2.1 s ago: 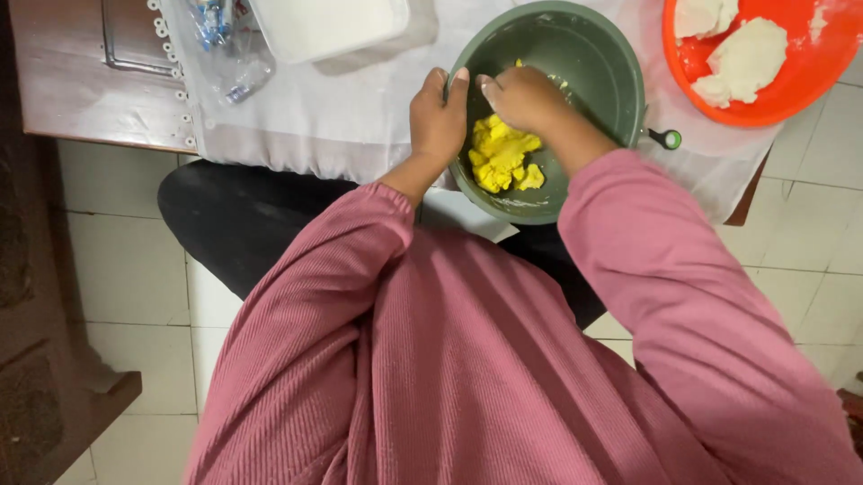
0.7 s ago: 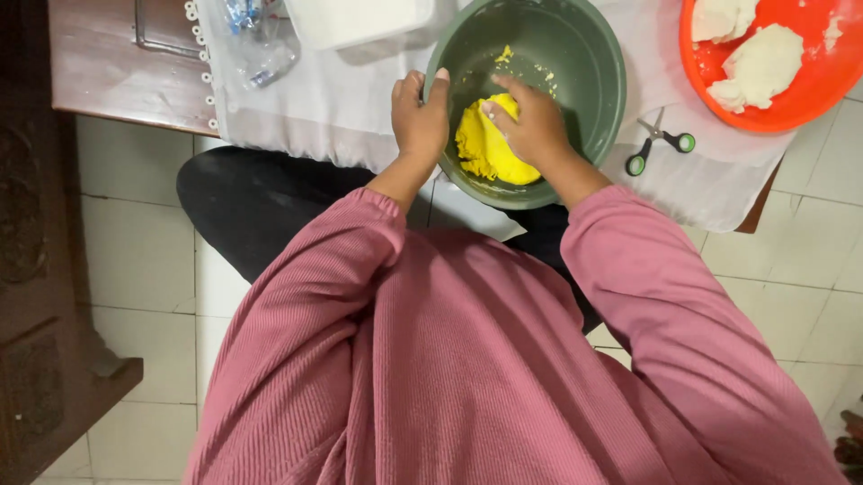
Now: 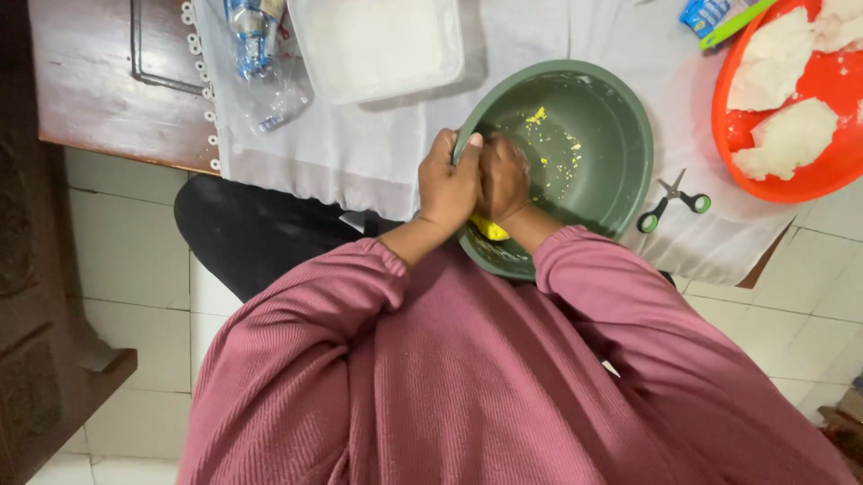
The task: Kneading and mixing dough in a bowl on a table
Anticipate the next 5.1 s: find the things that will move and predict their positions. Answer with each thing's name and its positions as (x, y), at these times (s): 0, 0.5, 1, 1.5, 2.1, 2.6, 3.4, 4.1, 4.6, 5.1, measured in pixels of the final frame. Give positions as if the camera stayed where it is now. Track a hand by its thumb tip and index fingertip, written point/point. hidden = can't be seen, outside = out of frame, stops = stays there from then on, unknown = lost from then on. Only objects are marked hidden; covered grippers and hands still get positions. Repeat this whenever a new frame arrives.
green plastic mixing bowl: (553, 170) (549, 190) (560, 164) (561, 179) (561, 156) (561, 165) (561, 167) (558, 179) (567, 162) (565, 183)
lump of yellow dough: (492, 220) (518, 212) (500, 223) (507, 203) (536, 192) (512, 201) (498, 229) (502, 218) (503, 213) (527, 208)
left hand: (474, 140)/(464, 159) (470, 145)/(444, 172) (482, 135)/(471, 155) (473, 135)/(449, 161) (476, 134)/(477, 140) (477, 151)/(469, 164) (482, 141)/(470, 163) (484, 142)/(462, 167) (485, 136)/(473, 158) (479, 139)/(469, 158)
right hand: (471, 162)/(476, 150) (521, 159)/(525, 163) (465, 175)/(483, 176) (484, 132)/(503, 163) (473, 195)/(481, 182) (479, 156)/(489, 161) (473, 163)/(478, 146) (506, 206)/(511, 202) (472, 164)/(486, 167) (510, 157)/(528, 164)

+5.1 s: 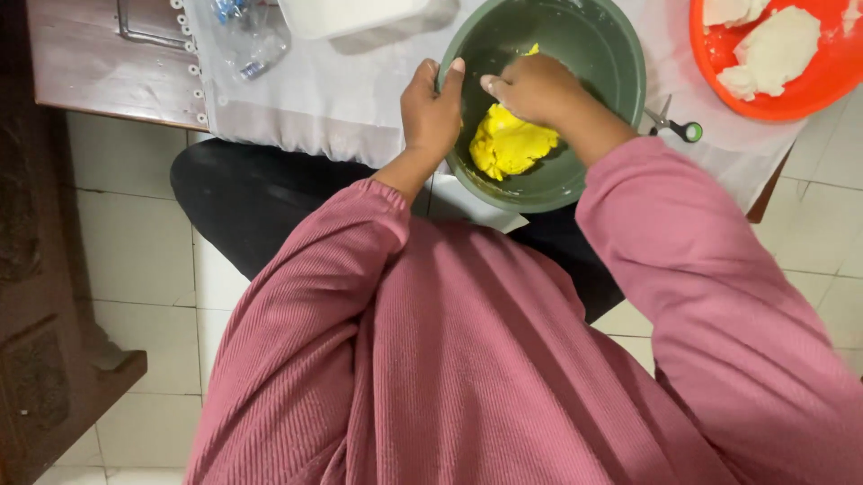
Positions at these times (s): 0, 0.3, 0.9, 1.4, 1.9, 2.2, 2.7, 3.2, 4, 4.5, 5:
green plastic mixing bowl: (542, 101) (540, 101) (544, 94) (529, 90) (530, 77) (529, 87) (528, 88) (536, 79) (532, 85) (532, 85) (527, 125)
lump of yellow dough: (510, 140) (494, 163) (523, 134) (491, 130) (495, 151) (479, 148) (486, 151) (494, 152) (489, 150) (506, 118) (478, 92)
left hand: (453, 65)/(446, 89) (461, 63)/(434, 93) (459, 68)/(449, 92) (437, 75)/(432, 98) (443, 71)/(437, 97) (439, 70)/(431, 96) (443, 66)/(428, 99) (449, 65)/(443, 92) (444, 57)/(426, 91) (446, 68)/(439, 90) (461, 65)/(467, 46)
right hand: (486, 85)/(507, 97) (487, 149)/(502, 154) (449, 123)/(464, 128) (485, 85)/(483, 66) (448, 98)/(450, 82) (461, 79)/(456, 78) (483, 136)/(479, 109) (448, 112)/(457, 106) (476, 146)/(475, 117) (442, 129)/(460, 123) (440, 157)/(455, 139)

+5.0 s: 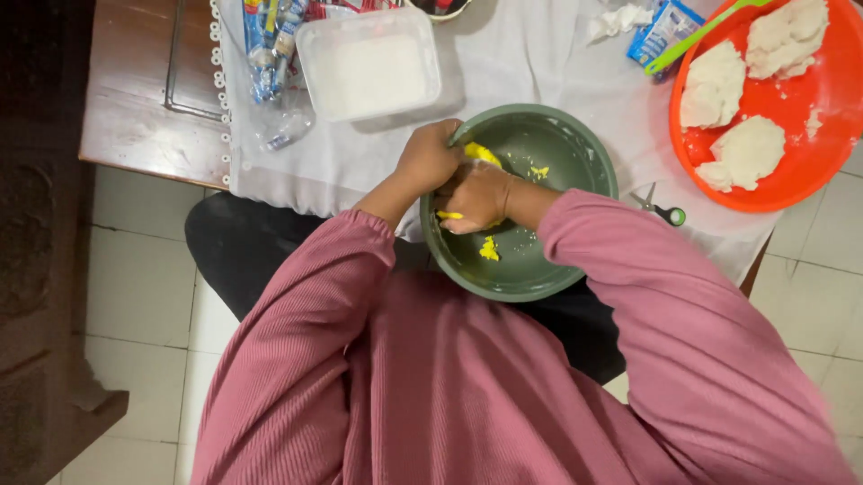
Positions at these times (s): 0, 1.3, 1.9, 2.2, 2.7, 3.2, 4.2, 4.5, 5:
green plastic mixing bowl: (519, 202) (524, 189) (525, 169) (521, 180) (523, 185) (529, 165) stops
lump of yellow dough: (476, 172) (494, 219) (476, 225) (467, 228) (490, 229) (487, 229) (518, 193) (515, 184) (503, 199)
left hand: (463, 148)/(469, 132) (452, 148)/(445, 131) (456, 137)/(450, 128) (450, 143)/(450, 146) (452, 144)/(455, 149) (465, 132)/(457, 123) (453, 129)/(455, 129) (457, 132)/(453, 124) (452, 133)/(447, 129)
right hand: (439, 226)/(454, 211) (497, 180)/(496, 150) (440, 180)/(446, 177) (446, 177)/(448, 165) (494, 217)/(488, 196) (446, 196)/(461, 184) (464, 224)/(484, 228) (449, 208)/(463, 205) (496, 172)/(505, 138)

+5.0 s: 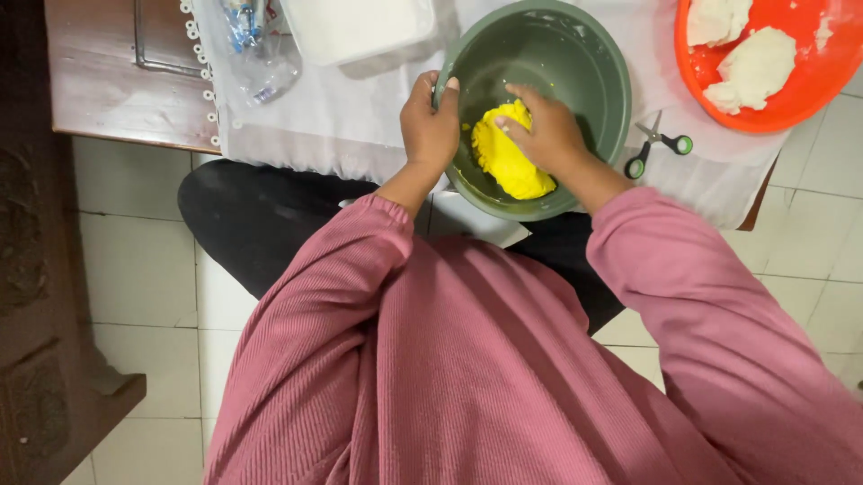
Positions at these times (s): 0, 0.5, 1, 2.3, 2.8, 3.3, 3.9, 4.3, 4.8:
green plastic mixing bowl: (533, 110) (539, 98) (539, 118) (544, 121) (543, 111) (548, 117) (548, 133) stops
lump of yellow dough: (510, 151) (492, 183) (500, 151) (504, 158) (528, 153) (510, 148) (499, 147) (515, 121) (505, 191)
left hand: (452, 83)/(446, 79) (464, 73)/(457, 67) (459, 78)/(459, 83) (468, 75)/(464, 79) (470, 67)/(465, 62) (467, 77)/(461, 73) (460, 96)/(449, 80) (474, 68)/(472, 63) (481, 56)/(481, 64)
right hand: (501, 123)/(507, 85) (455, 131)/(461, 118) (507, 54)/(496, 106) (480, 87)/(502, 116) (470, 169)/(488, 165) (459, 139)/(470, 139) (460, 111)/(473, 109) (539, 72)/(532, 81) (485, 160)/(487, 159)

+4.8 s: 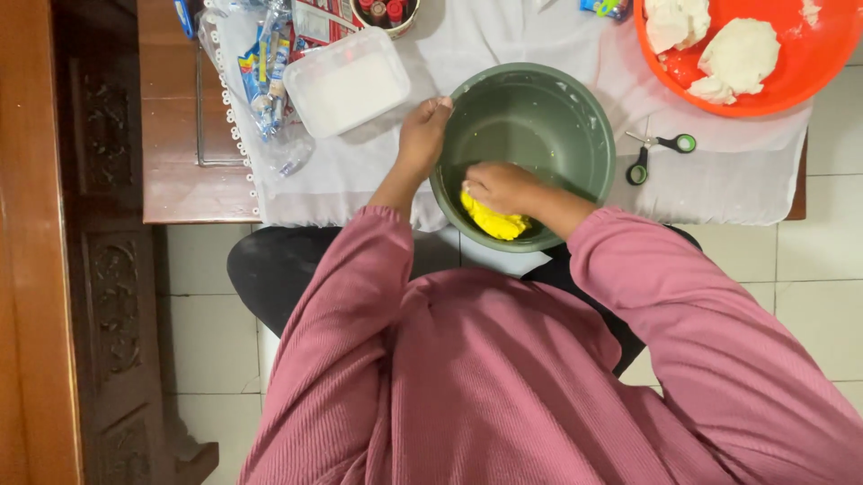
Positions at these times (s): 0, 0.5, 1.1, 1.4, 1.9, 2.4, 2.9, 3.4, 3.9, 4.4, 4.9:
green plastic mixing bowl: (523, 156) (511, 152) (505, 152) (499, 140) (499, 144) (504, 147) (496, 127) (499, 134) (496, 123) stops
lump of yellow dough: (494, 212) (488, 150) (480, 187) (462, 199) (475, 212) (494, 192) (468, 197) (478, 186) (501, 171) (480, 176) (460, 180)
left hand: (447, 102)/(452, 109) (440, 113)/(433, 100) (420, 136)/(426, 137) (423, 126)/(421, 125) (428, 132)/(425, 132) (430, 112)/(426, 110) (427, 104)/(428, 107) (422, 105)/(420, 118) (423, 100)/(423, 109) (429, 127)/(422, 124) (419, 118)/(416, 116)
right hand: (467, 185)/(473, 186) (465, 111)/(478, 115) (456, 148)/(447, 133) (447, 179)/(439, 163) (434, 175)/(440, 167) (481, 154)/(476, 141) (431, 168)/(436, 153) (450, 150)/(474, 154) (455, 200)/(469, 196) (431, 173)/(456, 170) (443, 156)/(432, 129)

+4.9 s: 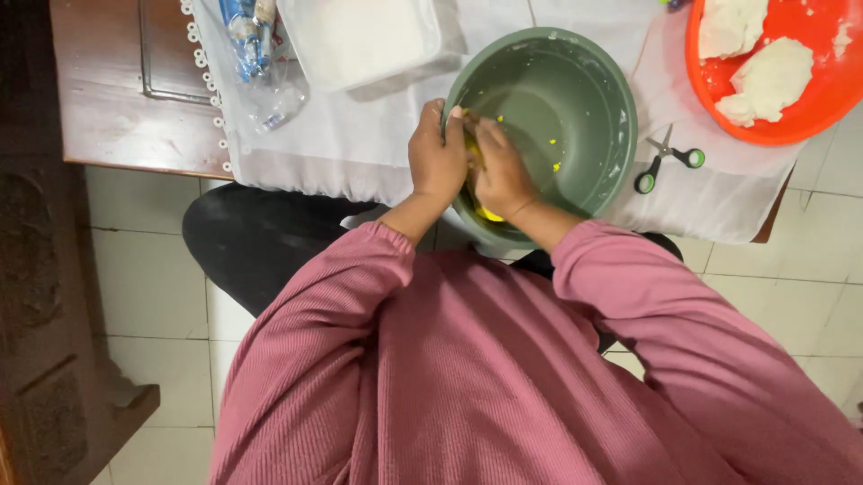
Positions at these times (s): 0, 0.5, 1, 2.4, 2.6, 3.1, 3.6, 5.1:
green plastic mixing bowl: (539, 136) (540, 142) (541, 142) (534, 158) (537, 144) (535, 140) (542, 139) (526, 138)
lump of yellow dough: (487, 186) (481, 194) (501, 183) (494, 201) (508, 182) (478, 192) hidden (531, 146)
left hand: (456, 112)/(450, 104) (453, 115)/(448, 113) (453, 110)/(453, 113) (452, 118)/(462, 102) (492, 79)/(484, 56) (448, 107)/(450, 99) (462, 107)/(453, 94) (453, 90)/(455, 78)
right hand: (472, 155)/(465, 123) (457, 134)/(460, 128) (505, 154)/(493, 140) (480, 171)/(493, 173) (530, 135)/(518, 129) (478, 187)/(473, 179) (451, 170)/(466, 170) (560, 98)/(539, 102)

